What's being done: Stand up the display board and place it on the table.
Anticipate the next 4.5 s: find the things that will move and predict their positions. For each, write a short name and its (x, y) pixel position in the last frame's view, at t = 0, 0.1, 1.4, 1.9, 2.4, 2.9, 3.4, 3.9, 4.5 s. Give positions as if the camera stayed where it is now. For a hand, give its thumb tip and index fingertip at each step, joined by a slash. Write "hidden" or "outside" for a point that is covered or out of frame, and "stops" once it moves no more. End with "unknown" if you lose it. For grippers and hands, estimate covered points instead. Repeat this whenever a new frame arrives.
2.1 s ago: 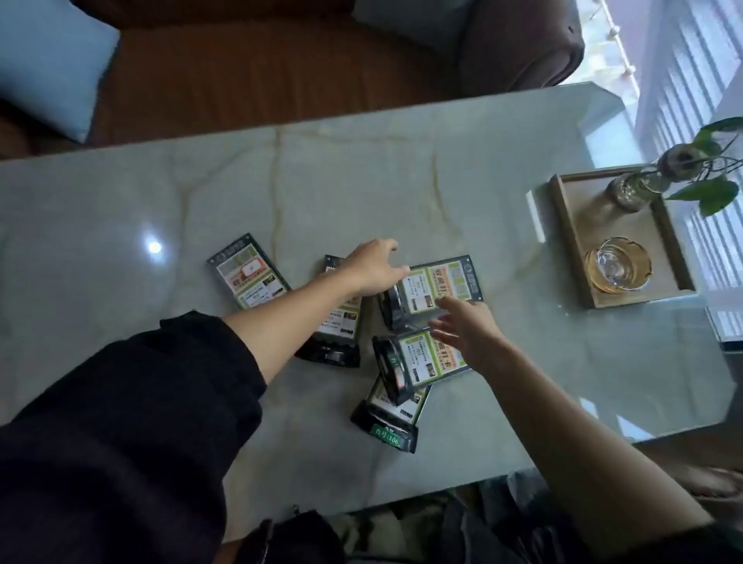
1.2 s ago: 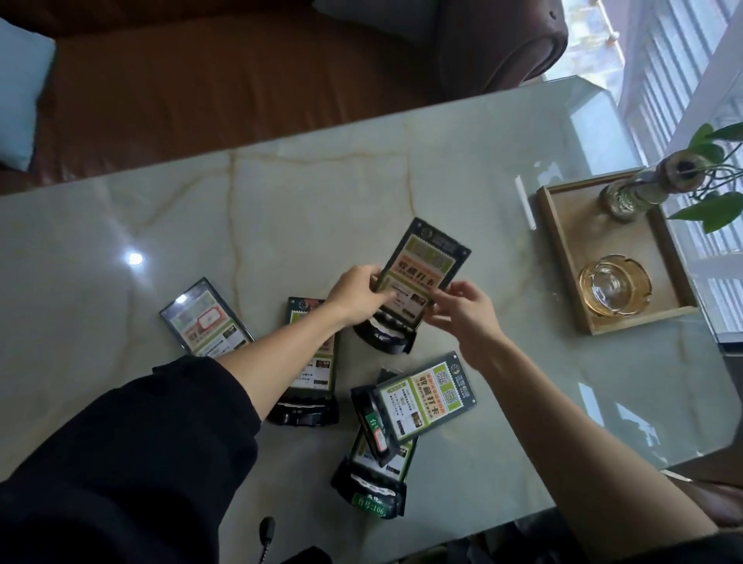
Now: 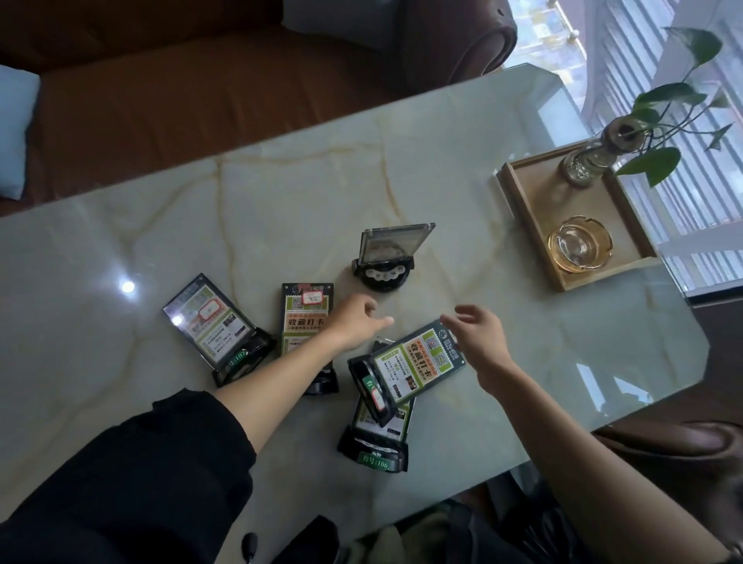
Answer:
acrylic display board with black base: (410, 366) (405, 368) (449, 290) stops
acrylic display board with black base: (381, 428) (381, 428) (381, 428) (387, 409) (389, 405) (416, 340) stops
left hand: (395, 321)/(378, 307) (405, 337)/(388, 317) (446, 283)/(441, 283) (396, 373)/(366, 334) (376, 383)/(372, 372) (397, 340)/(387, 334) (346, 314)/(326, 289) (289, 337)/(261, 315) (288, 325)/(285, 321)
right hand: (443, 321)/(453, 318) (446, 345)/(456, 352) (484, 288)/(479, 277) (411, 385)/(432, 372) (410, 393)/(409, 394) (444, 340)/(441, 333) (383, 377)/(387, 375) (311, 340)/(337, 326) (323, 319)/(329, 311)

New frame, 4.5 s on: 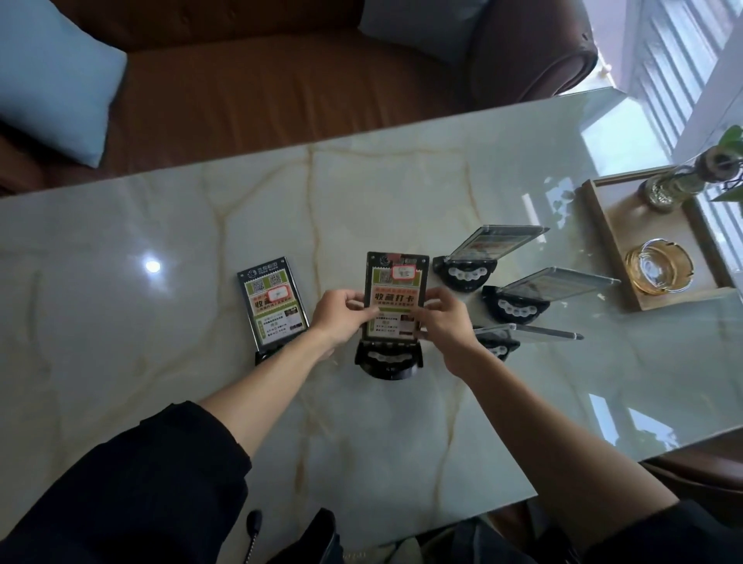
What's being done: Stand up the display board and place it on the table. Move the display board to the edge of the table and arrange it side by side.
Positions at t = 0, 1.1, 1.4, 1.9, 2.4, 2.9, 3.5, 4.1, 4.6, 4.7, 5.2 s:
acrylic display board with black base: (539, 292) (539, 292) (539, 292) (539, 292) (539, 292) (539, 292) (539, 292) (539, 292) (540, 290) (540, 289) (574, 270)
acrylic display board with black base: (394, 312) (410, 318) stops
acrylic display board with black base: (274, 308) (274, 308) (274, 308) (290, 320) (291, 314) (291, 349) (283, 347) stops
left hand: (379, 312)/(374, 308) (306, 288)/(294, 278) (256, 295)/(232, 290) (264, 321)/(253, 316) (264, 319)/(251, 314) (279, 352)/(264, 350) (381, 269)/(347, 219) (559, 251)/(541, 204) (516, 245)/(523, 226) (513, 248)/(518, 229) (506, 242)/(513, 237)
right hand: (414, 310)/(419, 303) (344, 347)/(346, 347) (278, 314)/(296, 284) (292, 326)/(311, 297) (299, 309)/(301, 304) (312, 347)/(315, 345) (413, 262)/(411, 219) (582, 282)/(584, 236) (597, 271)/(573, 269) (598, 268)/(573, 266) (638, 249)/(614, 244)

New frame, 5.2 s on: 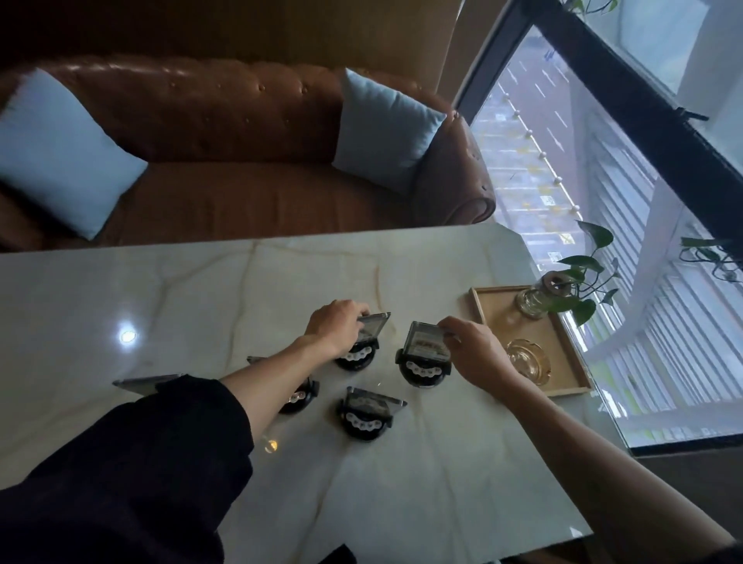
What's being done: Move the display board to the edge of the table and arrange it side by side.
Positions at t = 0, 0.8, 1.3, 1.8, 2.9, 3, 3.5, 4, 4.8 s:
acrylic display board with black base: (363, 340) (386, 291) (442, 223) (456, 214) (465, 217) (465, 217) stops
acrylic display board with black base: (425, 352) (454, 283) (513, 189) (513, 200) (505, 213) (506, 212) (508, 209) (503, 213) (503, 213)
left hand: (359, 322)/(368, 319) (391, 262)/(398, 256) (458, 190)/(463, 188) (470, 187)/(473, 185) (477, 191)/(482, 189) (477, 190)/(481, 189) (479, 191)/(474, 176) (478, 198)/(462, 184) (346, 400)/(373, 373)
right hand: (453, 336)/(440, 332) (485, 262)/(470, 262) (545, 163)/(524, 161) (539, 177)/(525, 178) (528, 194)/(514, 190) (528, 193)/(510, 186) (526, 194)/(519, 178) (503, 177)/(504, 153) (430, 410)/(394, 383)

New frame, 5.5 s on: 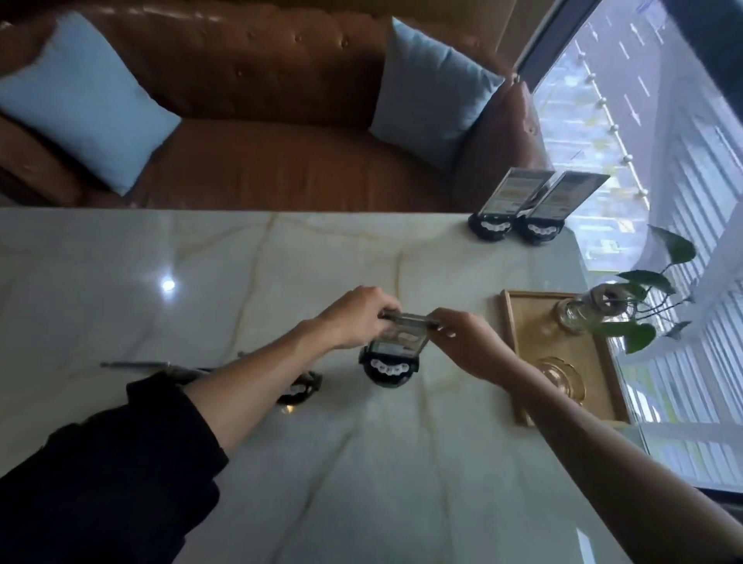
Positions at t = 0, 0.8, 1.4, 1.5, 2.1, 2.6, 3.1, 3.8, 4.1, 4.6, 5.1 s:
acrylic display board with black base: (397, 347) (444, 210) stops
acrylic display board with black base: (290, 384) (290, 384) (290, 384) (290, 384) (290, 384) (305, 340) (361, 220) (384, 210) stops
left hand: (397, 318)/(403, 317) (442, 189)/(444, 186) (409, 215)/(404, 199) (394, 231)/(388, 217) (260, 368)/(286, 342) (283, 309)/(282, 304) (342, 198)/(343, 194) (369, 189)/(368, 178) (339, 199)/(335, 189) (178, 270)/(166, 242) (125, 378)/(106, 338)
right hand: (433, 322)/(427, 322) (476, 190)/(470, 189) (466, 214)/(477, 200) (447, 227)/(458, 205) (295, 392)/(295, 357) (322, 310)/(315, 306) (381, 190)/(382, 189) (413, 189)/(410, 183) (401, 193)/(411, 167) (239, 283)/(261, 232) (157, 395)/(166, 342)

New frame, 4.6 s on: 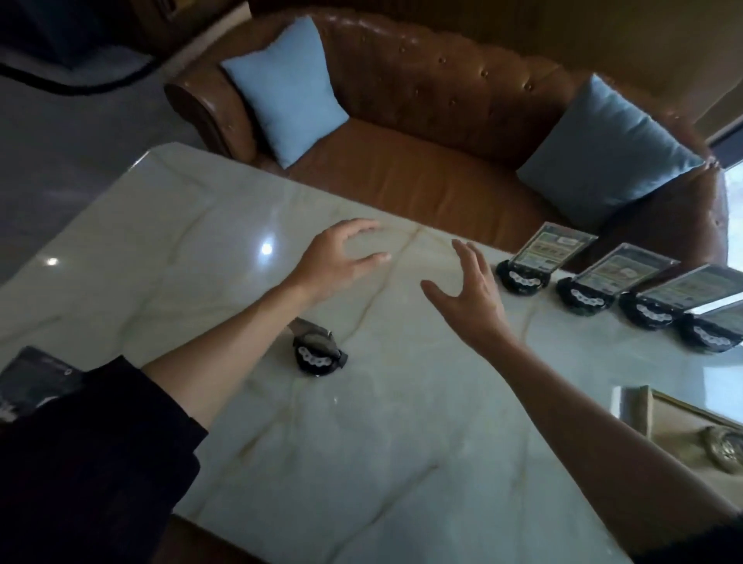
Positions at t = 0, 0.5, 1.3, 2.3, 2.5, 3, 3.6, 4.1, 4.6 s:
acrylic display board with black base: (678, 295) (678, 295) (678, 295) (678, 295) (678, 295) (678, 295) (678, 295) (687, 298) (705, 300)
acrylic display board with black base: (720, 326) (720, 326) (720, 326) (720, 326) (720, 326) (720, 326) (720, 326) outside outside
acrylic display board with black base: (316, 347) (316, 347) (427, 271) (471, 241) (474, 239) (485, 233) stops
left hand: (383, 258)/(375, 229) (294, 330)/(287, 290) (419, 248)/(413, 249) (467, 220)/(466, 207) (470, 221)/(462, 199) (571, 223)/(566, 204) outside outside outside
right hand: (420, 286)/(450, 246) (314, 355)/(330, 311) (462, 250)/(451, 245) (508, 237)/(510, 221) (518, 242)/(520, 228) (660, 258)/(662, 234) outside outside outside

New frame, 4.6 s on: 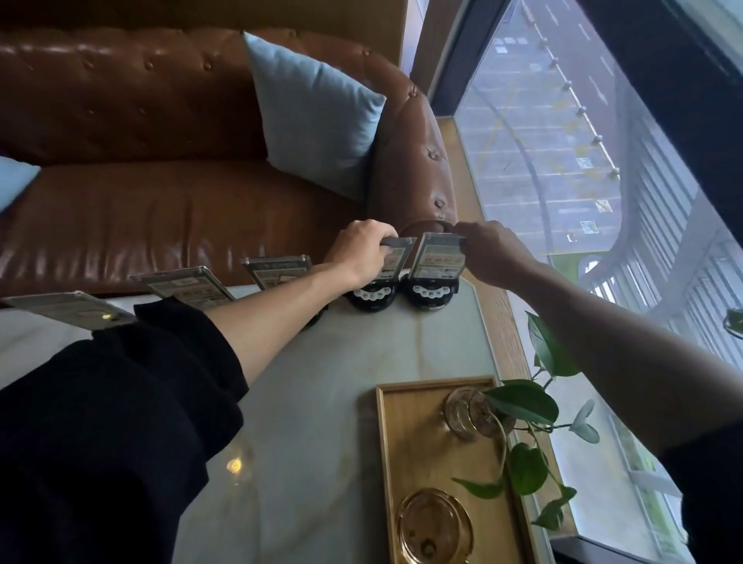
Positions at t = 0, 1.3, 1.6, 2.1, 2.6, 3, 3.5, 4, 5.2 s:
acrylic display board with black base: (381, 273) (309, 279) stops
acrylic display board with black base: (287, 280) (287, 290) (291, 283) (303, 280) stops
acrylic display board with black base: (192, 291) (200, 303) (205, 296) (231, 287) (235, 284) (234, 284) (231, 285) stops
left hand: (389, 249)/(397, 248) (180, 290)/(193, 275) (188, 270)/(200, 267) (213, 263)/(231, 261) (221, 261)/(237, 257) (223, 259)/(236, 254) (218, 259)/(233, 253) (219, 259)/(235, 254) (209, 262)/(219, 239)
right hand: (473, 247)/(447, 237) (283, 270)/(275, 257) (291, 254)/(286, 257) (307, 249)/(302, 253) (307, 247)/(302, 253) (303, 248)/(296, 253) (302, 246)/(298, 252) (303, 245)/(300, 250) (289, 244)/(292, 230)

